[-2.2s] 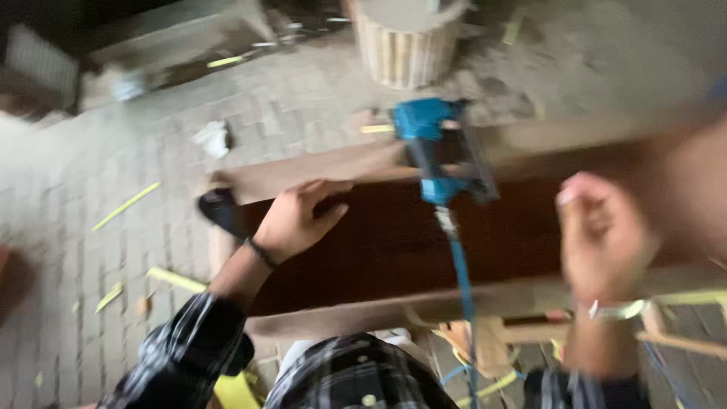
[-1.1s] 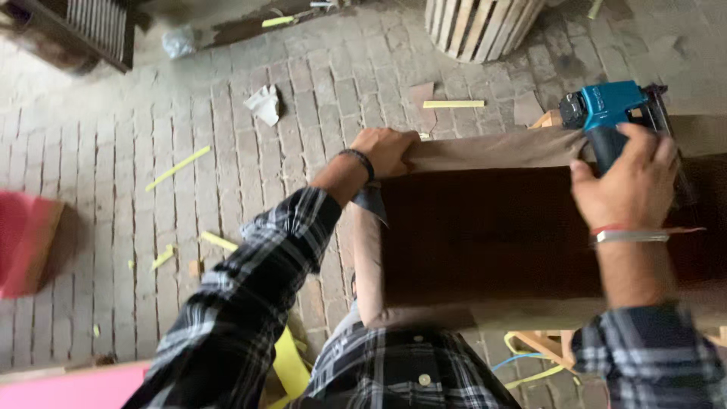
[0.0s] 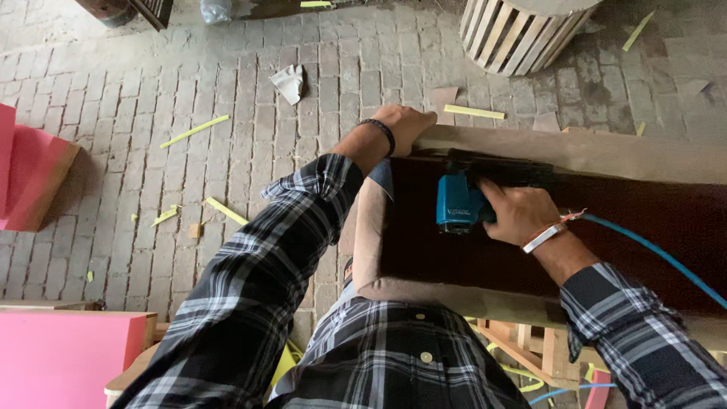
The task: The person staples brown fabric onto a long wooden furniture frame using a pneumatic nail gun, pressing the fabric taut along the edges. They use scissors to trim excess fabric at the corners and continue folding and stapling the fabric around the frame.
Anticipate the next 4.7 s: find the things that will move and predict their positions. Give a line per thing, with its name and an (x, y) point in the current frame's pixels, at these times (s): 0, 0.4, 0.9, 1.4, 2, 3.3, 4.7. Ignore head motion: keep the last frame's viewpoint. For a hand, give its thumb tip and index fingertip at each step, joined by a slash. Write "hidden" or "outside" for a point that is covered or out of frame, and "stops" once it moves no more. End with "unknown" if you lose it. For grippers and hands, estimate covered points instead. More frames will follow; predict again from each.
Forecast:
blue pneumatic staple gun: (483, 195) (457, 196) (432, 190) (630, 271) outside outside (652, 210)
brown upholstery fabric: (437, 139) (424, 137) (427, 137) (470, 156) (685, 188) (703, 178) (512, 142)
left hand: (409, 143)/(425, 125) (401, 147)/(421, 132) (426, 121)/(423, 122) (508, 139)/(485, 151) outside outside (511, 159)/(496, 129)
right hand: (487, 224)/(482, 185) (465, 221)/(460, 186) (442, 216)/(436, 185) (617, 314)/(648, 283) outside outside (647, 232)/(642, 195)

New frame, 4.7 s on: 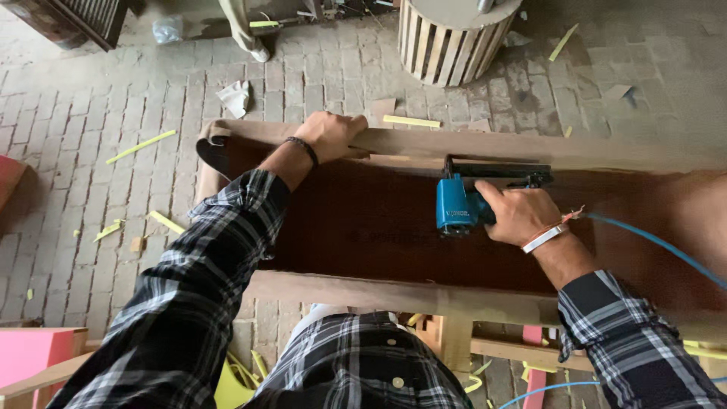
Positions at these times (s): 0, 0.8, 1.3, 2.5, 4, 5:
blue pneumatic staple gun: (479, 199) (371, 186) (318, 183) (323, 179) (639, 224) outside
brown upholstery fabric: (369, 142) (331, 141) (345, 139) (349, 140) (424, 150) (436, 155)
left hand: (367, 157)/(353, 130) (285, 143)/(291, 124) (278, 113)/(289, 121) (274, 110)/(286, 117) (463, 167)/(446, 143) (483, 168)/(473, 142)
right hand: (493, 221)/(483, 187) (398, 214)/(391, 179) (352, 209)/(346, 175) (360, 208)/(350, 175) (647, 251)/(623, 205) outside

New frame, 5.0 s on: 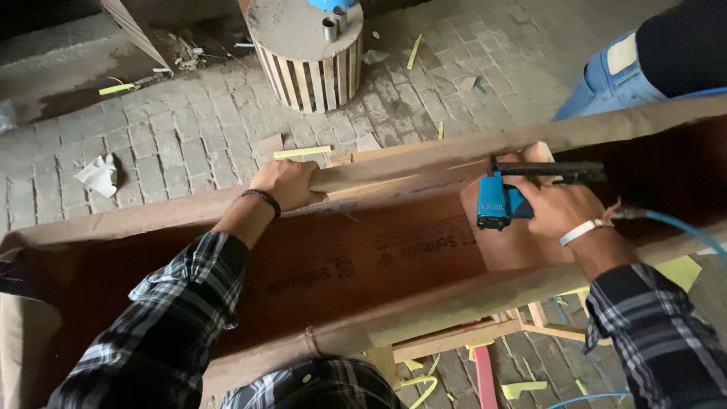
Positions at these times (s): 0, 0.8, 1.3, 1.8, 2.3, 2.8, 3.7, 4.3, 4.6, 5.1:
blue pneumatic staple gun: (519, 193) (262, 183) (203, 192) (101, 229) stops
brown upholstery fabric: (324, 180) (238, 192) (238, 192) (238, 192) outside outside outside outside (10, 284) outside
left hand: (323, 199)/(311, 177) (190, 214)/(180, 177) outside (49, 271)/(50, 258) (51, 254)/(47, 234) (58, 276)/(63, 266) (34, 283)/(28, 275) (63, 265)/(60, 243) (58, 277)/(64, 257) (47, 282)/(40, 274)
right hand: (536, 215)/(515, 181) (289, 203)/(287, 164) (249, 212)/(249, 178) (167, 247)/(170, 228) (54, 274)/(65, 258) (24, 309)/(28, 307) outside/(0, 292) (82, 285)/(89, 285) (106, 281)/(118, 282) (7, 307)/(11, 283)

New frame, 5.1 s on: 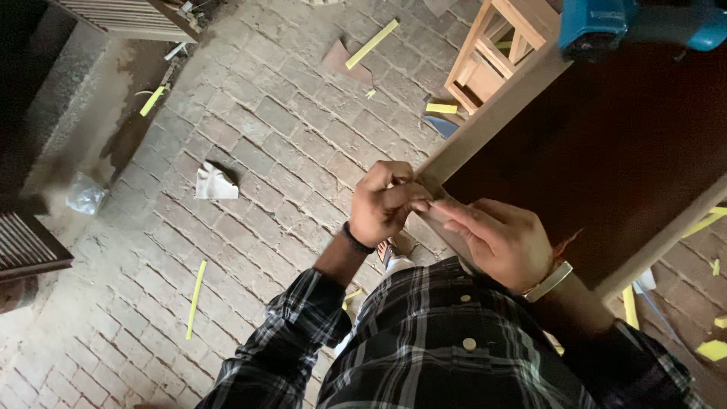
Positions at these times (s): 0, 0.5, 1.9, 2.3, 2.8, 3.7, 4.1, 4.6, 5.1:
brown upholstery fabric: (437, 214) (439, 202) outside stops
left hand: (426, 200)/(426, 192) (416, 173)/(406, 157) (495, 195)/(520, 195) outside outside outside outside outside outside
right hand: (448, 224)/(441, 200) (458, 182)/(464, 188) (669, 225)/(673, 215) outside outside outside outside outside outside

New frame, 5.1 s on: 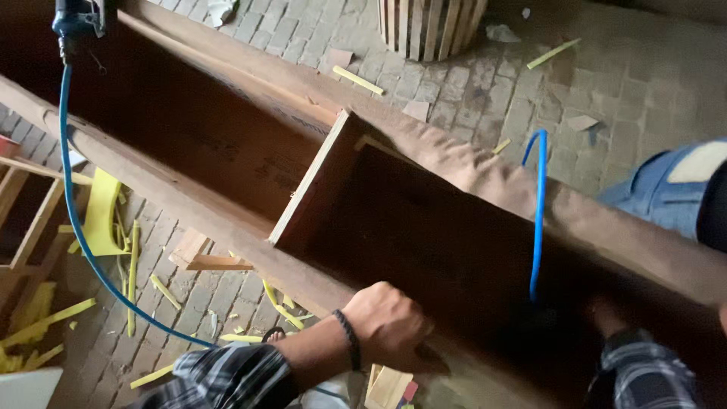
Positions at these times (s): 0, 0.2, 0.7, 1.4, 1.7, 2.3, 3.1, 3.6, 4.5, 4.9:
large brass-handled scissors: hidden (583, 283) (391, 337) outside outside (28, 56) (75, 59) (65, 47) outside outside
brown upholstery fabric: (329, 97) (329, 97) (329, 97) (329, 97) (329, 97) (329, 97) (193, 90) (181, 84) (215, 108) (209, 118)
left hand: (442, 377)/(403, 340) (445, 379)/(405, 336) (402, 295)/(427, 326) outside outside outside outside outside outside outside
right hand: (527, 245)/(521, 229) (589, 303)/(580, 280) (358, 393)/(351, 370) outside outside (14, 80)/(29, 108) (54, 71)/(68, 93) (46, 59)/(64, 82) outside outside

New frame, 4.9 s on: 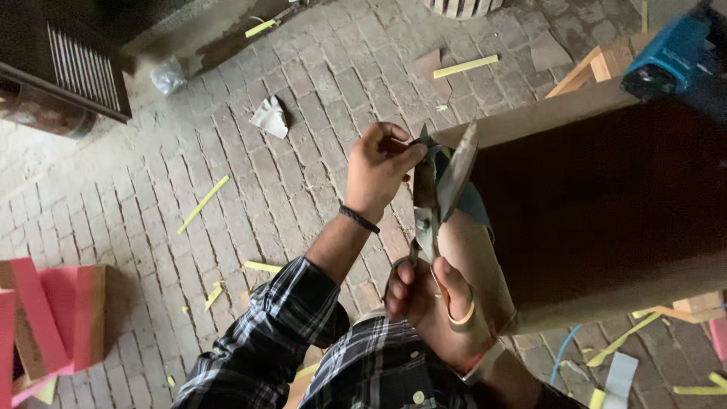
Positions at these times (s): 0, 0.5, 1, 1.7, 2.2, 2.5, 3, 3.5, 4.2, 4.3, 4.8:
large brass-handled scissors: (432, 227) (426, 221) (428, 206) (612, 183) (609, 160) (597, 155) (593, 148) (602, 143) (612, 186) (617, 210) (646, 238)
brown upholstery fabric: (449, 187) (452, 194) (444, 194) (460, 179) (451, 187) (455, 197) (456, 194) (453, 186) (452, 177) (451, 173) (446, 160)
left hand: (420, 149)/(405, 142) (417, 160)/(398, 154) (395, 162)/(379, 155) (460, 160)/(459, 128) (468, 137)/(468, 129) (475, 139)/(472, 129) (472, 132)/(471, 126) (467, 124)/(467, 121) (470, 118)/(472, 114) (469, 119)/(470, 115) (494, 111)/(504, 106)
right hand: (445, 254)/(406, 280) (431, 244)/(412, 273) (427, 237)/(426, 266) (647, 237)/(675, 239) (657, 198)/(687, 175) (647, 186)/(672, 166) (641, 179)/(671, 159) (655, 176)/(676, 154) (640, 242)/(676, 236) (642, 269)/(674, 265) (622, 293)/(643, 312)

